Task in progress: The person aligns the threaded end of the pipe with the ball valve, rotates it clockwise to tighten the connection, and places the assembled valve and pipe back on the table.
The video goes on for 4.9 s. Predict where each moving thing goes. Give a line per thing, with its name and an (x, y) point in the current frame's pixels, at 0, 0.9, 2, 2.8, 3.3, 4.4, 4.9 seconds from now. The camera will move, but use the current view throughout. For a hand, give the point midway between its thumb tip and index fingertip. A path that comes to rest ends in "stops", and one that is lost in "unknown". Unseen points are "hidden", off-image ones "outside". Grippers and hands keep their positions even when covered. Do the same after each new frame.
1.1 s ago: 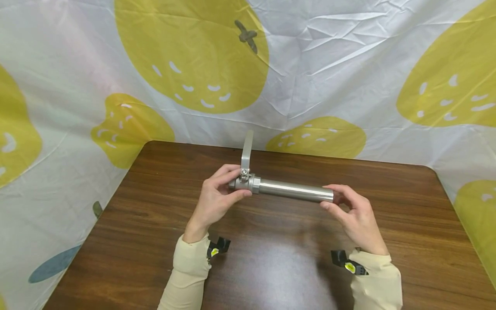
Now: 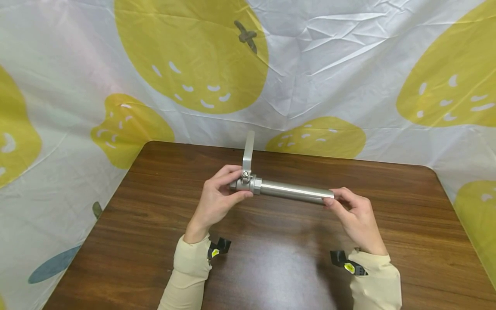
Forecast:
steel ball valve with lever handle: (246, 183) (244, 183) (244, 183) (244, 183) (243, 183) (250, 192) (252, 204)
stainless steel threaded pipe: (297, 191) (296, 191) (295, 192) (295, 191) (295, 191) (292, 199) (290, 209)
left hand: (252, 183) (251, 182) (251, 182) (250, 181) (249, 182) (254, 190) (256, 202)
right hand: (323, 196) (320, 195) (321, 195) (322, 195) (321, 195) (314, 201) (309, 210)

